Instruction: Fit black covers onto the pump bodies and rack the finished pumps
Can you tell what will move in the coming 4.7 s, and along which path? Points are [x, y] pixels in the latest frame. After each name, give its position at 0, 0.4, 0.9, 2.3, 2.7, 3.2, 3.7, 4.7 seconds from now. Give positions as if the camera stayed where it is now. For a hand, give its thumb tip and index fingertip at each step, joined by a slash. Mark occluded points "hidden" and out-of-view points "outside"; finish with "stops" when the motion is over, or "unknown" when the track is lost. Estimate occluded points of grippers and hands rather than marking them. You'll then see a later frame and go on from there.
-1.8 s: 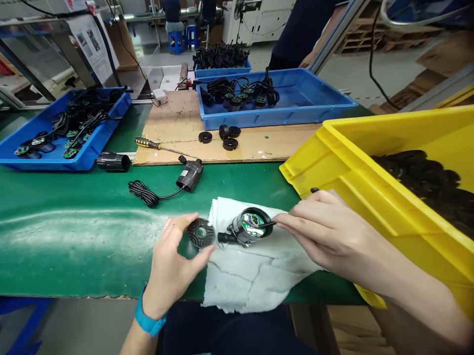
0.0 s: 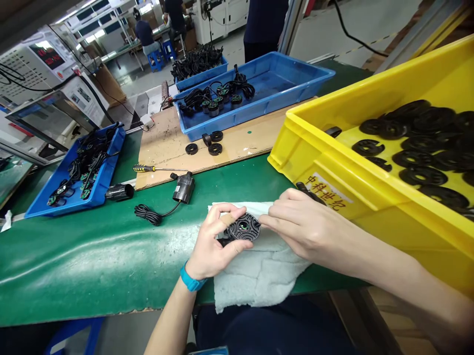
left hand: [254, 244]/[249, 208] [249, 240]/[258, 215] [252, 239]/[258, 214] [242, 229]/[244, 207] [230, 214]/[233, 215] [232, 216]/[231, 218] [240, 212]/[237, 218] [234, 214]/[233, 217]
right hand: [269, 218]/[264, 228] [269, 218]/[258, 226] [269, 218]/[263, 227] [247, 223]/[233, 204] [241, 222]/[226, 202] [245, 220]/[235, 199] [242, 225]/[231, 202] [242, 221]/[230, 204]

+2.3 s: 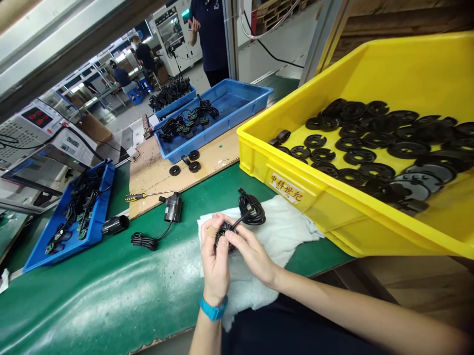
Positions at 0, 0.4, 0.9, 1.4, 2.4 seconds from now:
left hand: [223, 237]/[221, 218] [211, 226]/[215, 226] [213, 228]/[214, 229] [217, 222]/[219, 228] [214, 225]/[215, 228]

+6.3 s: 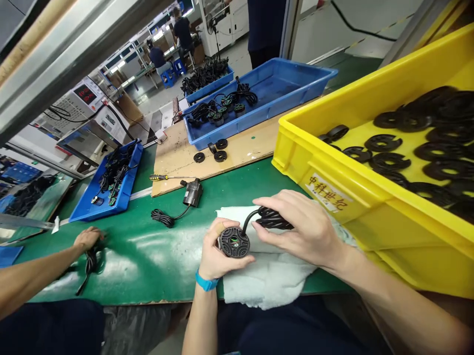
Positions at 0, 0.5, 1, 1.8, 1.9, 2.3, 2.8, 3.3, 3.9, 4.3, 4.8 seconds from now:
black pump body with coiled cable: [233, 243] [227, 225] [232, 178] [218, 181] stops
black pump body with coiled cable: [193, 193] [193, 193] [193, 193] [185, 201] [183, 209] [213, 235] [222, 225] [235, 227] [243, 231] [243, 227] [242, 226]
round black patterned cover: [233, 242] [227, 220] hidden hidden hidden hidden hidden hidden hidden hidden hidden
left hand: [261, 261]/[242, 228] [245, 226]/[222, 201] [242, 188]/[234, 177] [191, 205]/[181, 200] [191, 210]/[182, 205] [198, 260]/[197, 211] [241, 231]/[214, 212] [250, 233]/[235, 213] [258, 240]/[244, 214] [256, 239]/[241, 207] [255, 237]/[241, 209]
right hand: [254, 217]/[254, 205] [241, 194]/[241, 182] [247, 166]/[249, 155] [205, 206]/[188, 191] [197, 217]/[180, 198] [212, 264]/[198, 224] [255, 231]/[244, 224] [255, 213]/[252, 218] [255, 213]/[264, 222] [258, 208]/[263, 218] [257, 206]/[262, 218]

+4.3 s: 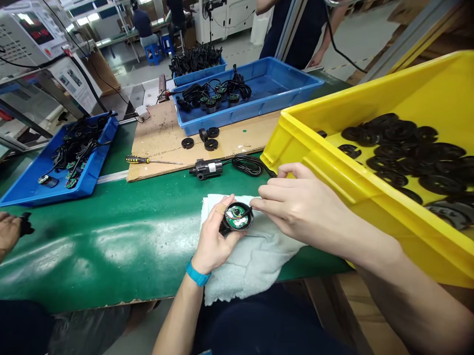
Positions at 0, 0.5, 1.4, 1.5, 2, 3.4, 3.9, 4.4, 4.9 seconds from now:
round black patterned cover: [187, 143] [187, 143] [189, 144] [187, 149] [174, 191] [231, 214] stops
left hand: [246, 230]/[236, 196] [245, 228]/[234, 198] [190, 150]/[195, 145] [190, 155]/[191, 149] [185, 189]/[180, 176] [246, 222]/[230, 199] [246, 220]/[232, 199] [234, 212]/[230, 197] [234, 212]/[230, 197]
right hand: [261, 198]/[260, 209] [260, 195]/[259, 208] [256, 195]/[259, 212] [256, 196]/[259, 211] [255, 195]/[259, 210] [252, 198]/[252, 210] [254, 197]/[253, 210] [252, 199]/[240, 201] [247, 202]/[231, 182]

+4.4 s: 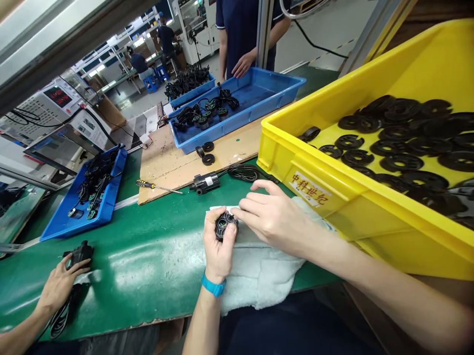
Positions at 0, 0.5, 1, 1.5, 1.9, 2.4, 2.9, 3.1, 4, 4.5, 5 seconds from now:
left hand: [231, 225]/[226, 211] [232, 225]/[227, 211] [223, 227]/[226, 212] [216, 221]/[208, 202] [222, 215]/[222, 219] [222, 210]/[220, 217] [217, 215]/[225, 216] [219, 217]/[226, 217] [246, 231]/[226, 210] [236, 227]/[219, 209] [241, 232]/[221, 212]
right hand: [241, 212]/[234, 215] [240, 214]/[226, 196] [222, 219]/[206, 204] [217, 217]/[206, 196] [220, 223]/[211, 192] [223, 218]/[213, 191] [224, 217]/[212, 205] [223, 217]/[212, 208] [239, 210]/[224, 206] [249, 201]/[245, 180] [269, 218]/[256, 209]

